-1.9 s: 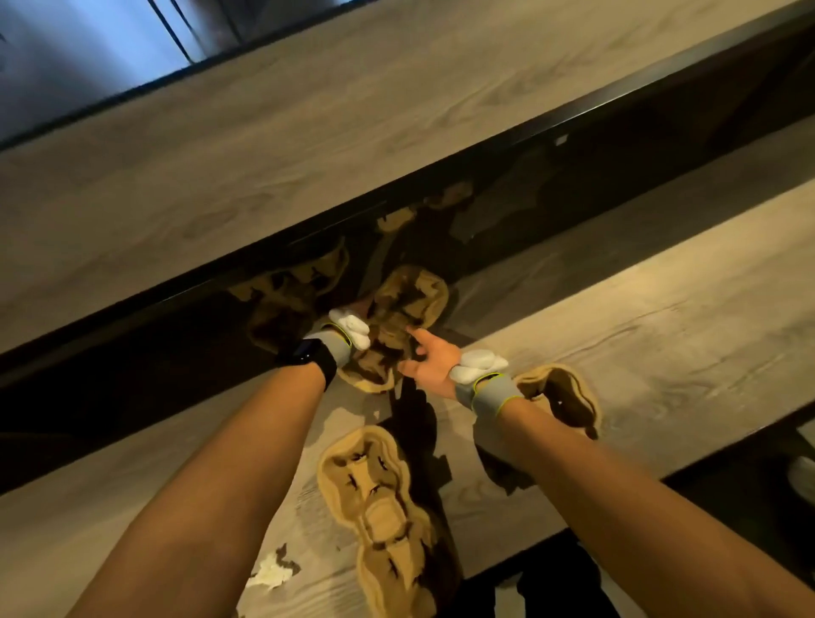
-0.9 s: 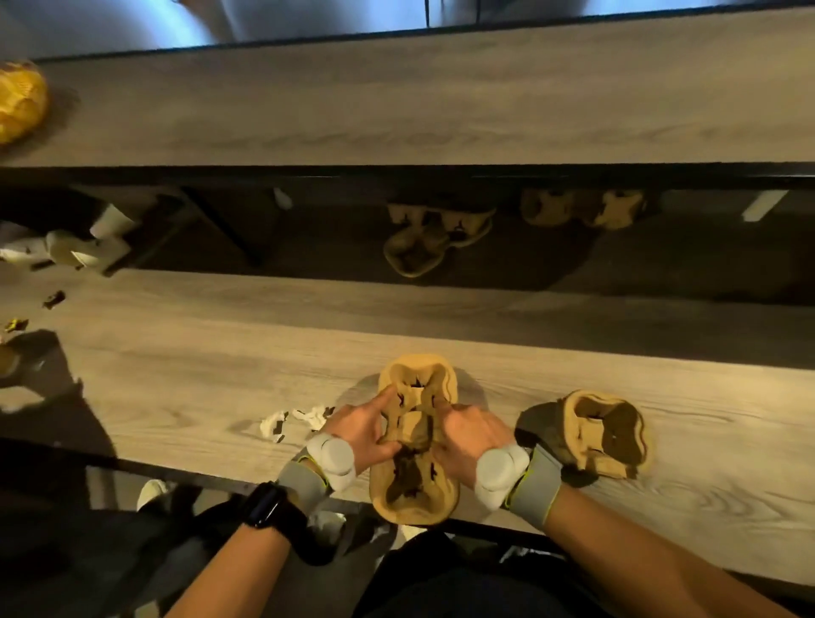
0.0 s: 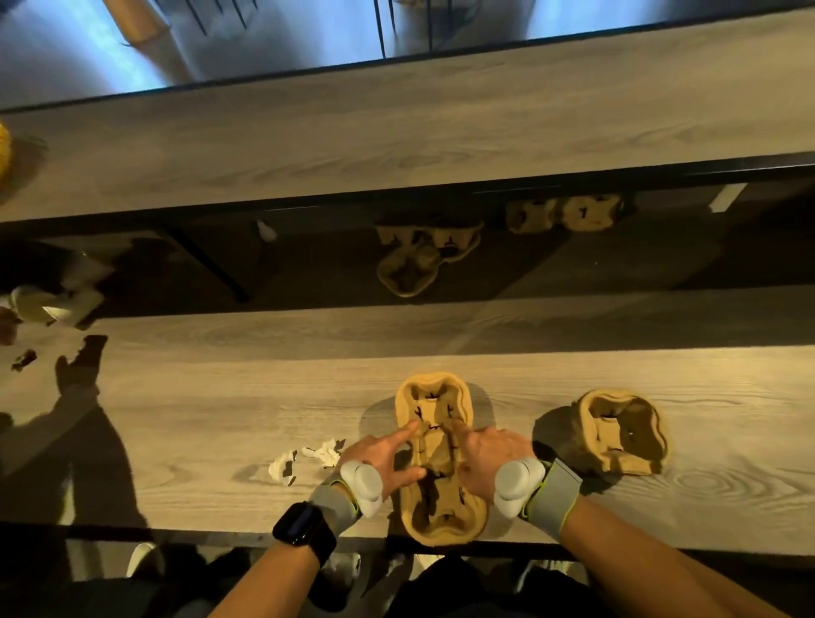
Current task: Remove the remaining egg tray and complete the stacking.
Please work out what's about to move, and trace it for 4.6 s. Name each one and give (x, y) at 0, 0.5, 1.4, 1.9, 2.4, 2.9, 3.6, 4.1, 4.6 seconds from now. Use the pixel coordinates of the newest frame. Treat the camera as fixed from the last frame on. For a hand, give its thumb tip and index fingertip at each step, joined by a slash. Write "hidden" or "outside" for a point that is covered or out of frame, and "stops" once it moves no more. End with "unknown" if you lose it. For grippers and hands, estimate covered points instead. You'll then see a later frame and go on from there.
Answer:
two-cup cardboard tray: (437, 452) (434, 469) (434, 469) (434, 469) (434, 469) (434, 469) (434, 469) hidden hidden
two-cup cardboard tray: (410, 266) (410, 266) (446, 313) (452, 322) (476, 321) (521, 308) (490, 375) (446, 465) (438, 453)
left hand: (424, 468)/(418, 413) (407, 321)/(397, 300) (443, 355)/(443, 362) (430, 322)/(416, 320) (459, 321)/(446, 297) (509, 309)/(490, 284) (472, 380)/(455, 330) (425, 478)/(408, 413) (422, 467)/(403, 405)
right hand: (460, 458)/(450, 414) (448, 360)/(456, 341) (473, 371)/(480, 356) (458, 345)/(465, 326) (482, 332)/(504, 295) (522, 314)/(542, 296) (497, 385)/(501, 328) (458, 481)/(458, 404) (453, 467)/(448, 399)

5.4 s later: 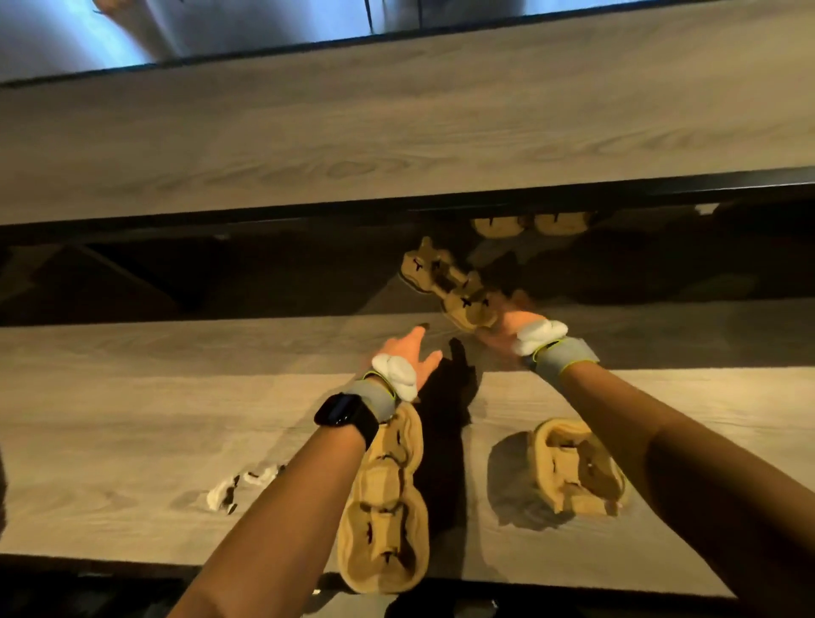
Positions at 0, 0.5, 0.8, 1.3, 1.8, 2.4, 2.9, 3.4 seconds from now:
two-cup cardboard tray: (450, 284) (451, 280) (463, 309) (480, 338) (392, 331) (378, 464) (384, 475) (385, 475)
left hand: (438, 349)/(418, 324) (437, 353)/(420, 330) (441, 349)/(427, 328) (435, 333)/(442, 317) (372, 309)/(351, 345) (361, 434)/(344, 472) (360, 460)/(342, 478) (361, 468)/(320, 499)
right hand: (472, 324)/(479, 304) (466, 308)/(484, 294) (482, 330)/(505, 303) (485, 297)/(504, 309) (428, 326)/(461, 244) (387, 507)/(398, 405) (394, 511)/(393, 420) (396, 505)/(393, 416)

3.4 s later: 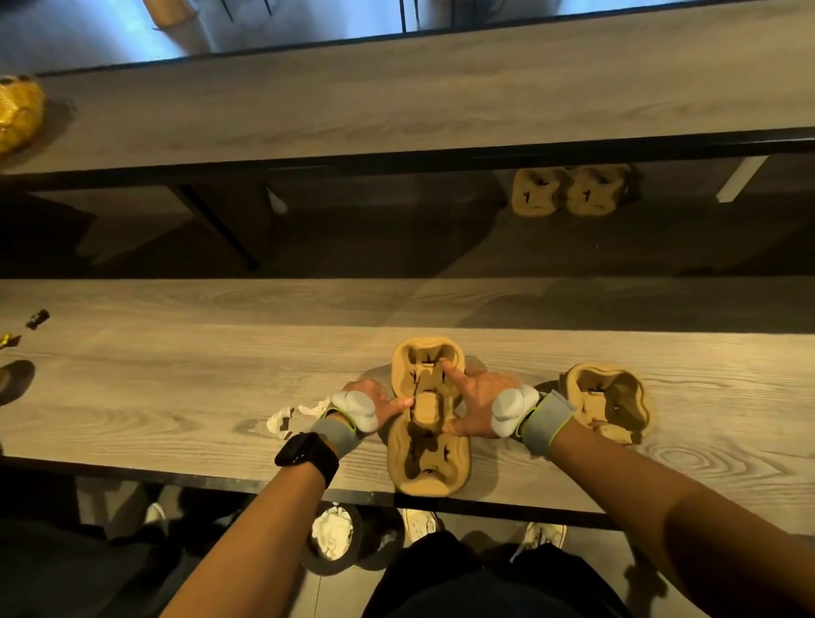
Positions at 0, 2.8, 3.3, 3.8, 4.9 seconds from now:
two-cup cardboard tray: (428, 412) (402, 433) (402, 433) (402, 433) hidden
two-cup cardboard tray: (569, 190) hidden (542, 271) (457, 330) (423, 415)

